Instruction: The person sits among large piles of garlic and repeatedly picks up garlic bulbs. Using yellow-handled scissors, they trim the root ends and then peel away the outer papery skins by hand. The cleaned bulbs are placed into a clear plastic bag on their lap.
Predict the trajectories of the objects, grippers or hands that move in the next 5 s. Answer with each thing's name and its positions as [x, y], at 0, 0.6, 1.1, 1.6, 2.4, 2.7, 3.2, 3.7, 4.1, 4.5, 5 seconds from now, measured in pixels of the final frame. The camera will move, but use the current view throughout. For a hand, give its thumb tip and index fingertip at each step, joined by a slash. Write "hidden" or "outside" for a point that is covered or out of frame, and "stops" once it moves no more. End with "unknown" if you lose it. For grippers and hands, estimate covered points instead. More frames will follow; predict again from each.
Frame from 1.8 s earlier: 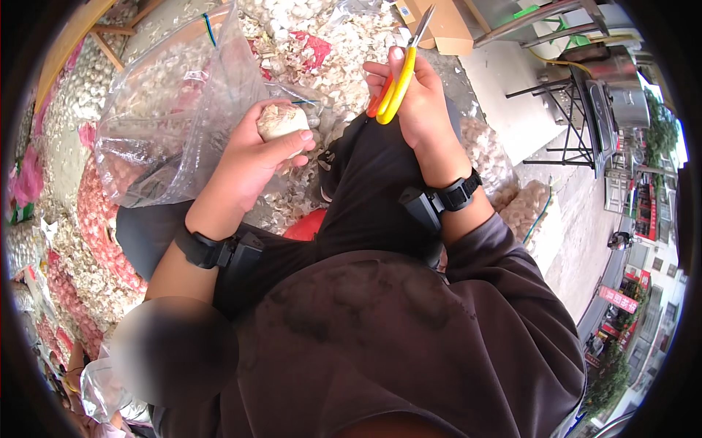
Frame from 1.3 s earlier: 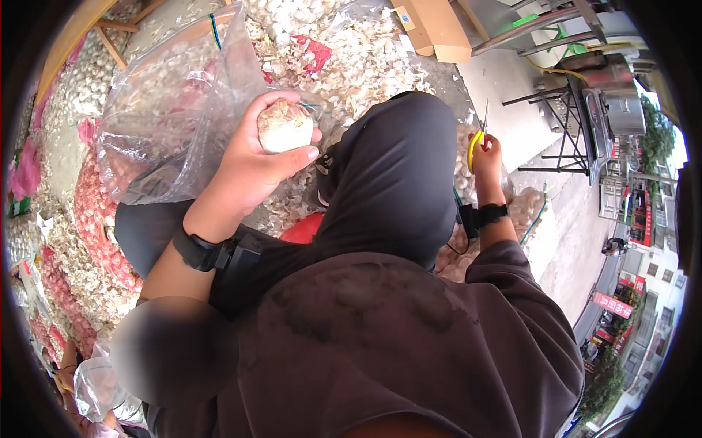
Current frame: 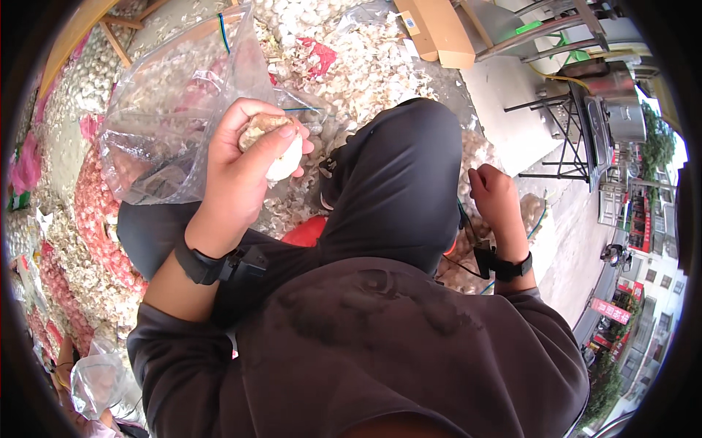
large garlic bulb with brownish skin: [272, 146] [322, 161] [320, 171] [315, 159] [321, 167] [322, 174] [326, 174] [326, 153] [326, 156] [324, 157] [322, 161]
left hand: [287, 131]/[285, 118] [321, 141]/[328, 140] [308, 137]/[319, 138] [281, 120]/[318, 132] [330, 184]/[321, 138] [329, 191]/[319, 147] [344, 189]/[337, 143] [340, 167]/[329, 131] [326, 157]/[326, 143] [322, 159]/[320, 153] [322, 165]/[322, 163]
right hand: [466, 178]/[471, 187] [312, 182]/[315, 169] [311, 187]/[319, 175] [332, 137]/[325, 160] [314, 164]/[313, 158] [315, 165]/[313, 163] [334, 147]/[323, 166] [348, 134]/[331, 137] [342, 158]/[337, 138] [332, 168]/[333, 158] [334, 172]/[332, 164]

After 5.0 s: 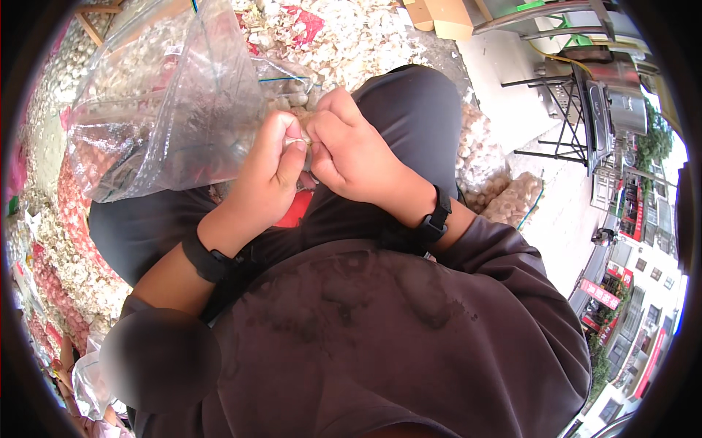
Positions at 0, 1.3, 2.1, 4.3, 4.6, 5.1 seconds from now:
large garlic bulb with brownish skin: [303, 135] [285, 120] [287, 124] [292, 162] [281, 140] [285, 147]
left hand: [303, 139]/[303, 137] [278, 119]/[287, 90] [294, 135]/[298, 100] [289, 117]/[296, 120] [270, 98]/[289, 107] [289, 115]/[291, 119]
right hand: [317, 147]/[313, 138] [310, 140]/[319, 130] [312, 136]/[314, 134] [309, 145]/[313, 142] [298, 138]/[295, 131] [299, 155]/[296, 153]

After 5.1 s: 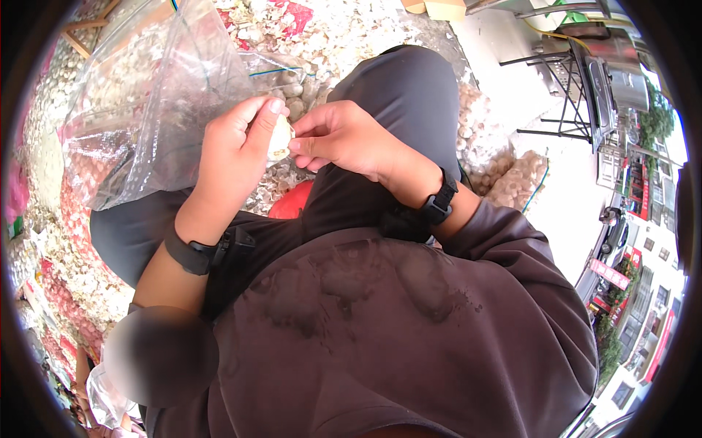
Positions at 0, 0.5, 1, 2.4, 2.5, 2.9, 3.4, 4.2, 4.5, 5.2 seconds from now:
large garlic bulb with brownish skin: [276, 138] [278, 139] [270, 132] [295, 126] [295, 129] [292, 121] [295, 129] [301, 134] [299, 134] [286, 103]
left hand: [278, 105]/[281, 109] [273, 99]/[284, 108] [253, 83]/[274, 93] [279, 99]/[313, 115] [281, 100]/[314, 115] [264, 91]/[305, 105] [270, 97]/[308, 110] [287, 101]/[311, 111] [279, 92]/[311, 111] [298, 110]/[288, 85]
right hand: [292, 145]/[289, 143] [295, 143]/[297, 145] [294, 117]/[294, 130] [299, 115]/[289, 103] [302, 113]/[289, 103] [291, 122]/[286, 102] [305, 108]/[287, 112] [302, 128]/[286, 106] [315, 109]/[288, 111] [296, 124]/[290, 90]

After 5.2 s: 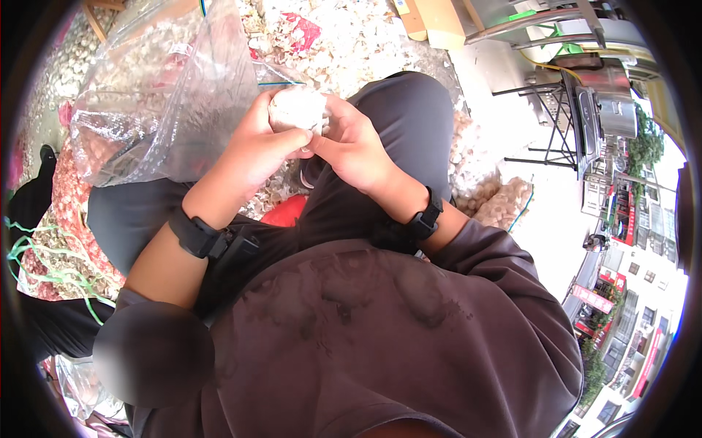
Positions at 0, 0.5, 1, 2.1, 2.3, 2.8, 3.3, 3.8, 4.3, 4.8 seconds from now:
large garlic bulb with brownish skin: [297, 113] [285, 116] [302, 148] hidden hidden hidden hidden hidden hidden hidden
left hand: [308, 120]/[299, 96] [296, 104]/[293, 104] [302, 109]/[310, 131] [155, 110]/[145, 96] [171, 148]/[170, 149] [171, 205]/[163, 196] [56, 214]/[44, 192] [128, 299]/[124, 288] [153, 255]/[153, 250] [172, 240]/[167, 238]
right hand: [305, 132]/[301, 101] [303, 131]/[308, 143] [316, 116]/[316, 139] [306, 134]/[309, 101] [313, 129]/[313, 102] [447, 138]/[448, 127] [409, 200]/[417, 183] [383, 200]/[387, 178] [249, 185]/[244, 161] [258, 165]/[260, 149]

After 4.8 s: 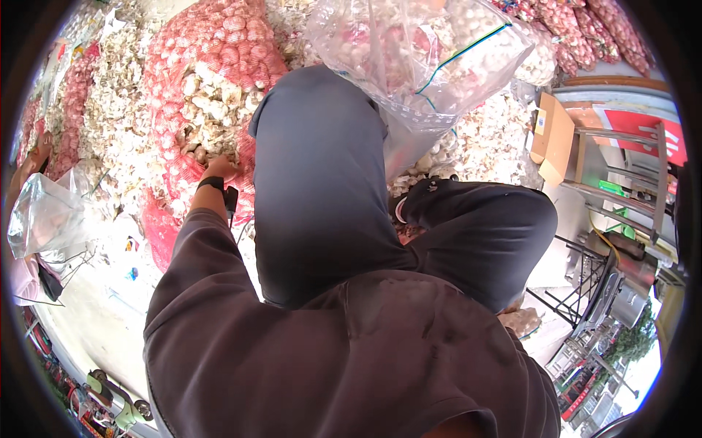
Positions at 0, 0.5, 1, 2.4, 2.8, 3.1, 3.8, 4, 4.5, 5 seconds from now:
yellow and orange handled scissors: hidden hidden [542, 273] [511, 235] [497, 227] [496, 225] [500, 226] [494, 221] [500, 220] [552, 263]
small white garlic bulb: hidden [218, 147] [162, 10] [532, 196] [492, 182] [490, 185] [510, 175] [511, 177] [513, 184] [519, 175]
left hand: [243, 163]/[236, 157] [226, 148]/[221, 137] [131, 8]/outside [539, 192]/[535, 179] [499, 183]/[494, 175] [498, 183]/[492, 177] [515, 180]/[507, 159] [514, 190]/[512, 158] [517, 183]/[512, 162] [522, 184]/[530, 166]
right hand: [404, 181]/[408, 168] [445, 237]/[442, 225] [536, 283]/[536, 261] [493, 248]/[516, 231] [518, 243]/[491, 215] [526, 243]/[480, 210] [473, 251]/[493, 211] [463, 240]/[491, 207] [480, 223]/[498, 210] [544, 259]/[556, 261]

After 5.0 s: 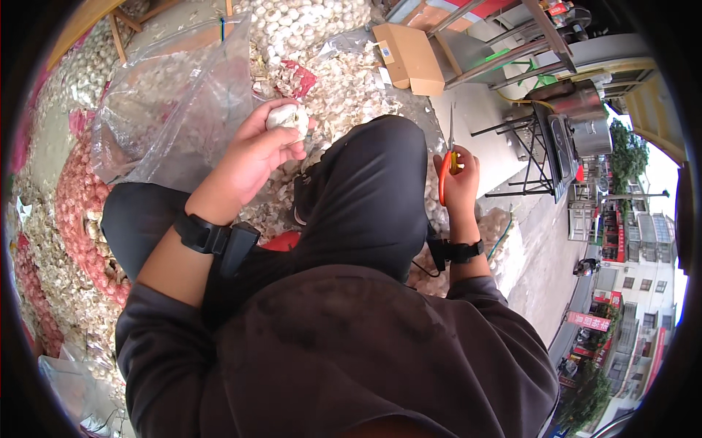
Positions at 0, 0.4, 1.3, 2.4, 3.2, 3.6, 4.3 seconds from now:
small white garlic bulb: [287, 122] [288, 123] [301, 135] [309, 168] [301, 162] [302, 164] [307, 155]
left hand: [290, 127]/[299, 104] [299, 128]/[303, 102] [299, 143]/[316, 114] [308, 184]/[323, 150] [290, 158]/[310, 147] [291, 158]/[314, 151] [295, 149]/[311, 137]
right hand: [437, 159]/[453, 151] [403, 236]/[403, 228] [398, 185]/[400, 176] [329, 169]/[324, 160] [319, 168]/[313, 154] [321, 165]/[315, 162] [323, 165]/[320, 153]

